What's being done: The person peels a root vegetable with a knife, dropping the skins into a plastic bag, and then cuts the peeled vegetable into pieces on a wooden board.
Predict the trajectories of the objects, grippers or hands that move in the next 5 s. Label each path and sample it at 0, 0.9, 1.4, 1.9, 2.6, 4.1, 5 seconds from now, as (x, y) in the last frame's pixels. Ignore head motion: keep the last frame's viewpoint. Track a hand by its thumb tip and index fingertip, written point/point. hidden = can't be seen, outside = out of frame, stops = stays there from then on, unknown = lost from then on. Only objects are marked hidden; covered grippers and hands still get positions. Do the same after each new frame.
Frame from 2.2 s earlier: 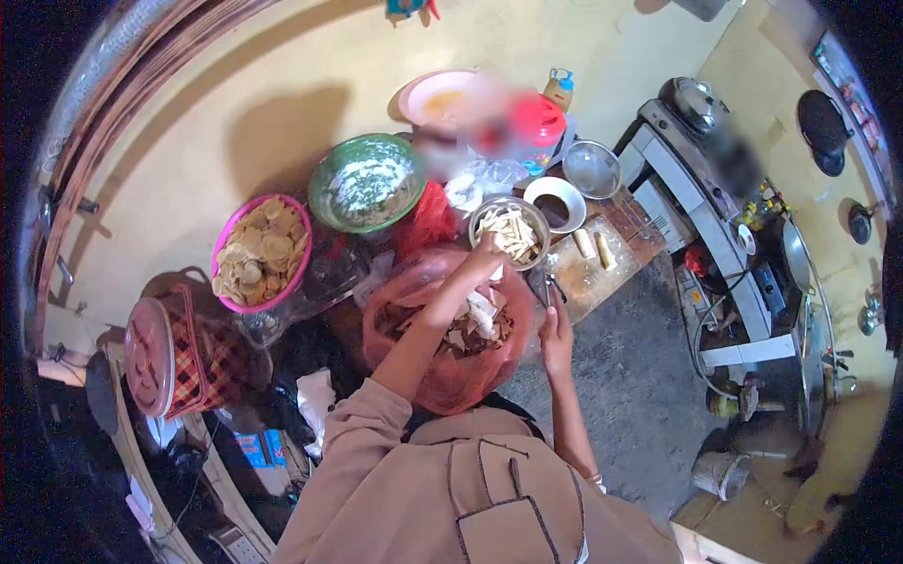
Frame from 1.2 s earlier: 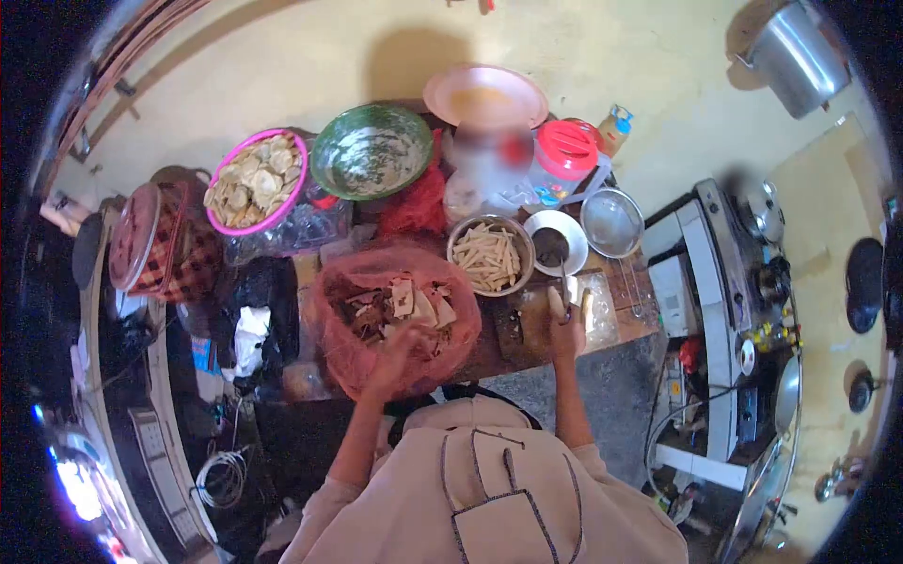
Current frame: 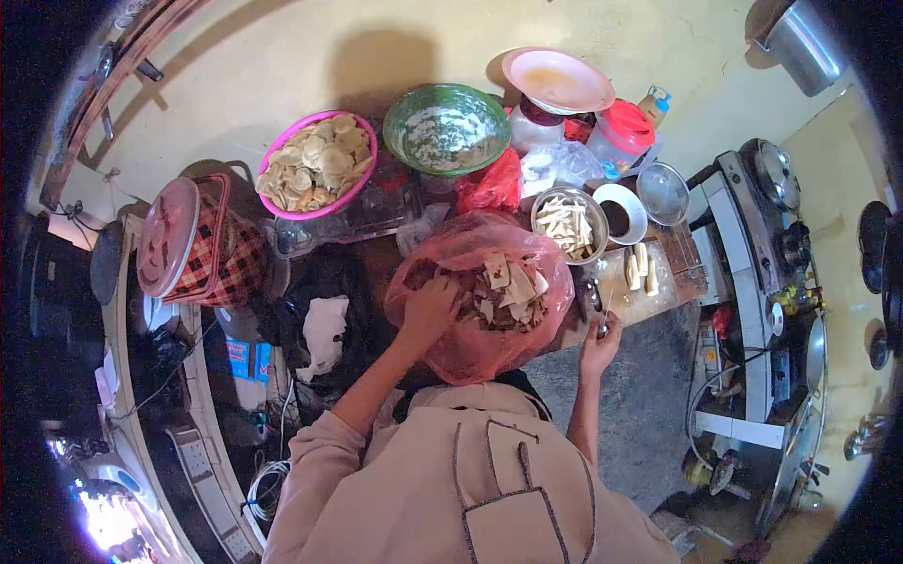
kitchen knife: (598, 306) (597, 301) (656, 298) (633, 300) hidden hidden (626, 309)
left hand: (459, 305)/(454, 285) (445, 231)/(446, 235) (596, 288)/(596, 290) (599, 301)/(591, 298) (656, 299)/(655, 278) (660, 302)/(665, 280) (642, 266)/(641, 254)
right hand: (595, 319)/(609, 314) (591, 321)/(607, 310) (653, 325)/(657, 323) (636, 329)/(641, 323) (634, 326)/(639, 323) (622, 324)/(623, 329) (626, 319)/(631, 322)

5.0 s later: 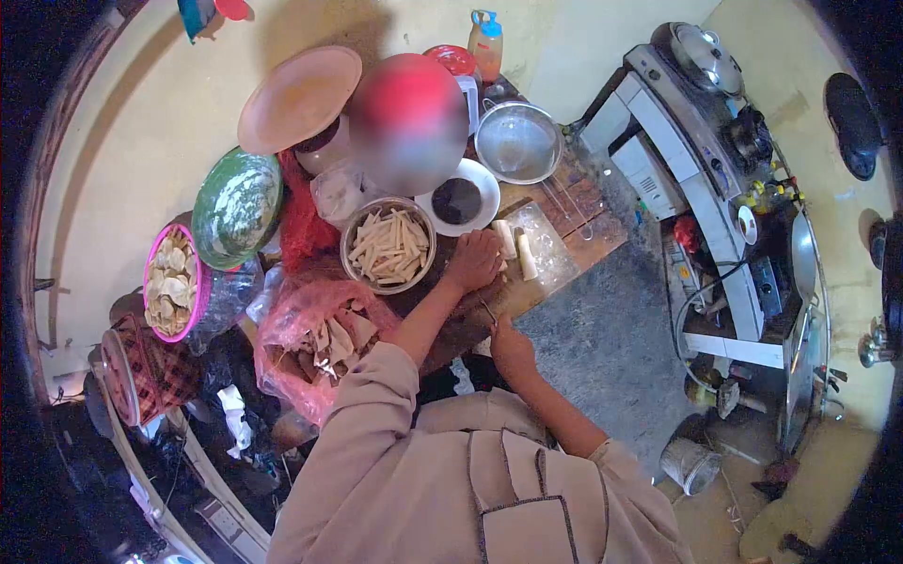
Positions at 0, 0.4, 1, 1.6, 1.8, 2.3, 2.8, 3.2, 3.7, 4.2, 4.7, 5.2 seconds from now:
kitchen knife: (490, 313) (483, 301) (491, 301) (497, 303) (496, 306) (480, 309) (473, 308) (460, 290) (463, 279) (356, 290) (502, 255) (520, 261)
cassava root piece: hidden (472, 316) (459, 309) (460, 312) (464, 309) (456, 308) (452, 305) (455, 314) (444, 317) (457, 307) (472, 296) (476, 295)
left hand: (499, 254)/(494, 239) (470, 313)/(455, 304) (458, 308)/(442, 297) (456, 311)/(439, 285) (458, 319)/(453, 291) (453, 313)/(448, 298) (453, 309)/(447, 295) (452, 307)/(447, 296) (431, 313)/(443, 313) (437, 343)/(449, 353) (464, 293)/(450, 271) (463, 294)/(448, 273)
right hand: (491, 327)/(502, 326) (491, 320)/(503, 316) (500, 321)/(508, 323) (512, 328)/(515, 330) (510, 330)/(514, 327) (489, 337)/(498, 336) (481, 334)/(490, 334) (470, 312)/(483, 310) (474, 303)/(474, 290) (361, 324)/(379, 299) (499, 292)/(509, 270) (506, 295)/(517, 290)

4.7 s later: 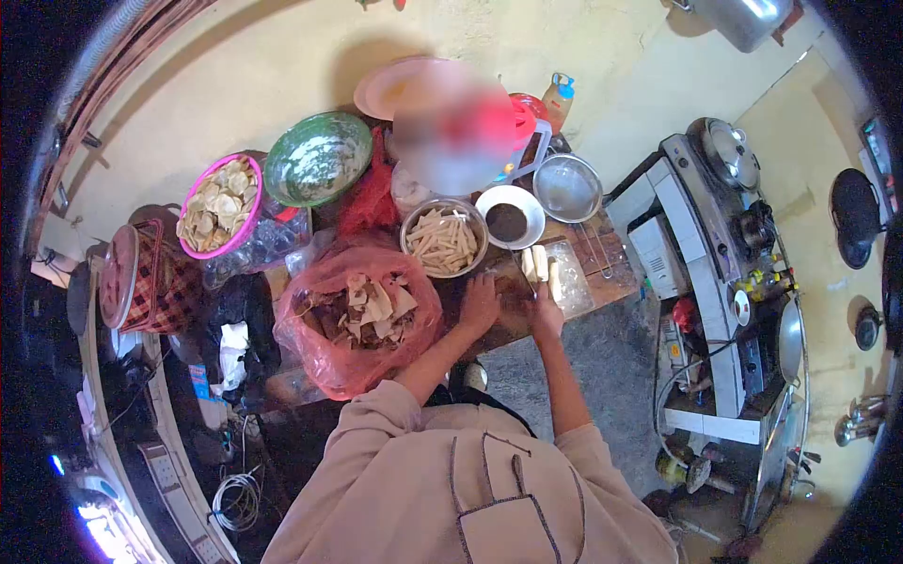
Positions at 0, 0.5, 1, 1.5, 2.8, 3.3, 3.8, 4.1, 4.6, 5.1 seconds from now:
kitchen knife: (538, 272) (550, 281) (550, 279) (529, 317) (525, 309) (537, 289) (544, 272) (453, 255) (532, 298) (526, 287)
left hand: (499, 296)/(492, 274) (497, 298)/(488, 277) (522, 314)/(527, 293) (510, 321)/(511, 306) (509, 315)/(508, 298) (510, 312)/(506, 296) (509, 320)/(506, 300) (519, 315)/(510, 299) (510, 286)/(528, 293) (510, 281)/(525, 291)
right hand: (527, 304)/(541, 286) (533, 308)/(543, 306) (538, 304)/(548, 298) (534, 346)/(542, 349) (524, 326)/(529, 331) (534, 316)/(548, 307) (517, 296)/(529, 291) (421, 282)/(440, 266) (535, 331)/(542, 329) (525, 326)/(532, 324)

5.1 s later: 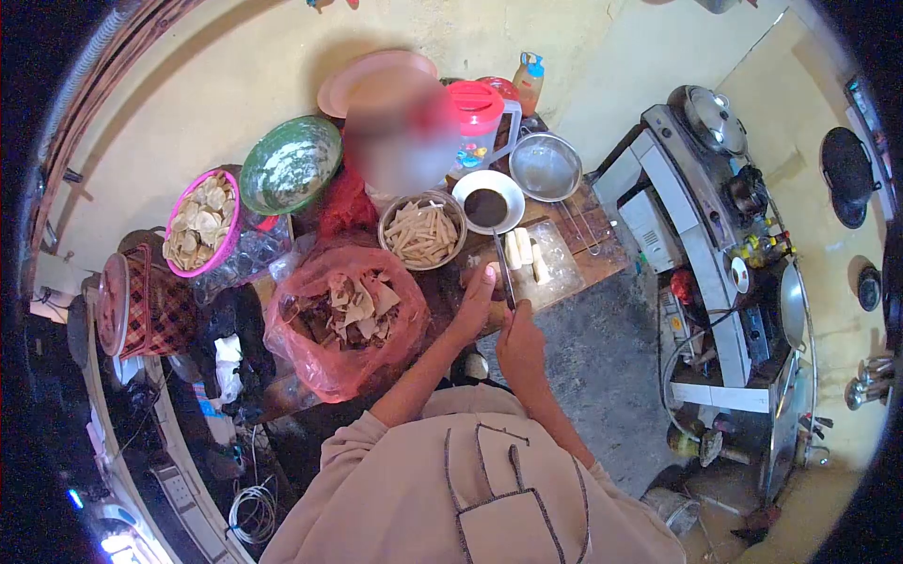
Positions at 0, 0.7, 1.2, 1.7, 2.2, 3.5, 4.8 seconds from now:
kitchen knife: (504, 271) (496, 285) (496, 276) (499, 272) (493, 274) (534, 250) (409, 254)
cassava root piece: (495, 281) (483, 269) (480, 264) (480, 260) (481, 266) (500, 279) (371, 295)
left hand: (486, 266)/(504, 275) (481, 258)/(486, 263) (474, 250)/(495, 261) (470, 249)/(492, 257) (476, 257)/(490, 261) (478, 262)/(495, 268) (352, 277)/(376, 277)
right hand: (506, 312)/(514, 308) (494, 318)/(506, 312) (494, 315)/(504, 311) (497, 312)/(503, 307) (498, 318)/(507, 320) (515, 277)/(518, 277) (404, 282)/(401, 291)

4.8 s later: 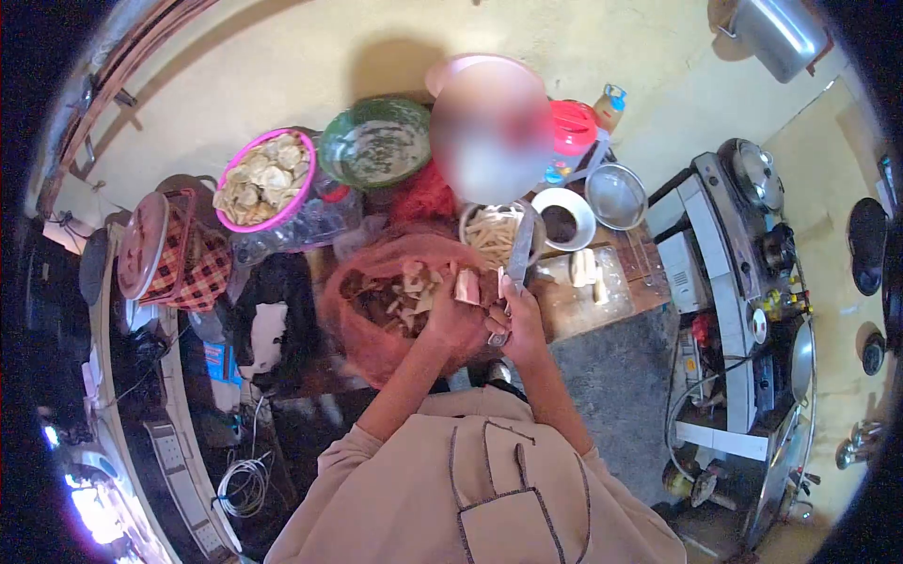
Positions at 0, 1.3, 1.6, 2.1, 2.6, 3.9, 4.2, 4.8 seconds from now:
kitchen knife: (519, 254) (436, 252) (443, 254) (458, 246) (442, 272) (414, 264) (427, 266) (418, 265)
cassava root piece: (470, 286) (408, 293) (408, 290) (412, 284) (406, 279) (407, 282) (414, 287) (416, 288)
left hand: (450, 265)/(480, 270) (379, 278)/(408, 275) (381, 271)/(413, 268) (390, 259)/(423, 259) (388, 267)/(409, 262) (385, 273)/(408, 268) (388, 263)/(415, 263) (395, 263)/(419, 269)
right hand: (510, 279)/(504, 287) (412, 282)/(413, 286) (414, 282)/(420, 285) (435, 279)/(435, 281) (432, 298)/(451, 264) (427, 300)/(415, 309) (439, 291)/(419, 299) (431, 298)/(423, 291)

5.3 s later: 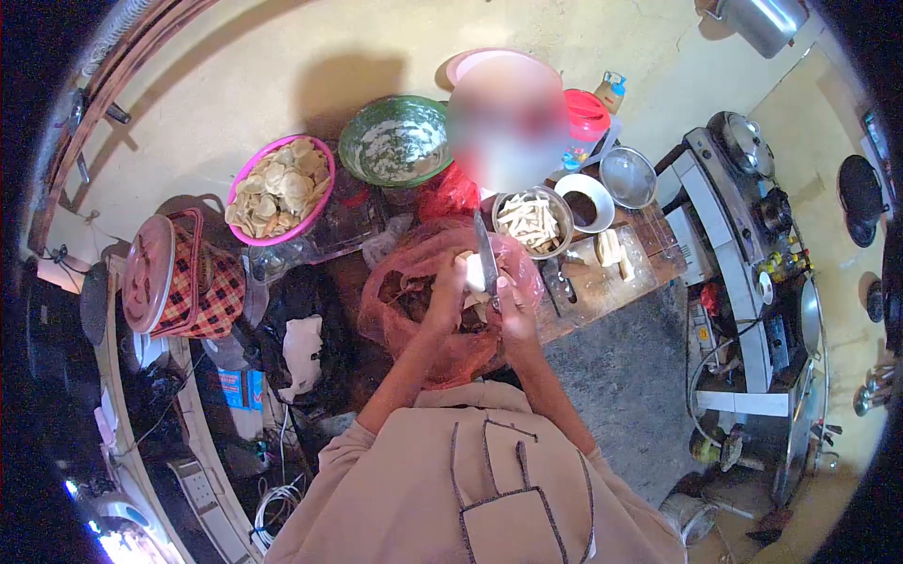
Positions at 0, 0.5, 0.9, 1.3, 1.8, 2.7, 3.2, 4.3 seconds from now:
kitchen knife: (487, 255) (489, 257) (536, 246) (514, 247) (519, 245) (514, 244) (569, 257) (625, 262)
cassava root piece: (473, 274) (473, 276) (437, 267) (467, 274) (467, 280) (427, 295) (499, 262) (603, 247)
left hand: (461, 254)/(474, 258) (471, 264)/(479, 260) (448, 257)/(448, 256) (471, 268)/(462, 263) (467, 271)/(471, 267) (402, 272)/(431, 273) (501, 247)/(505, 228) (584, 259)/(586, 241)
right hand: (502, 278)/(483, 285) (507, 284)/(507, 272) (543, 268)/(524, 279) (481, 276)/(495, 262) (490, 283)/(498, 269) (497, 280)/(508, 254) (551, 278)/(561, 271) (609, 280)/(610, 279)

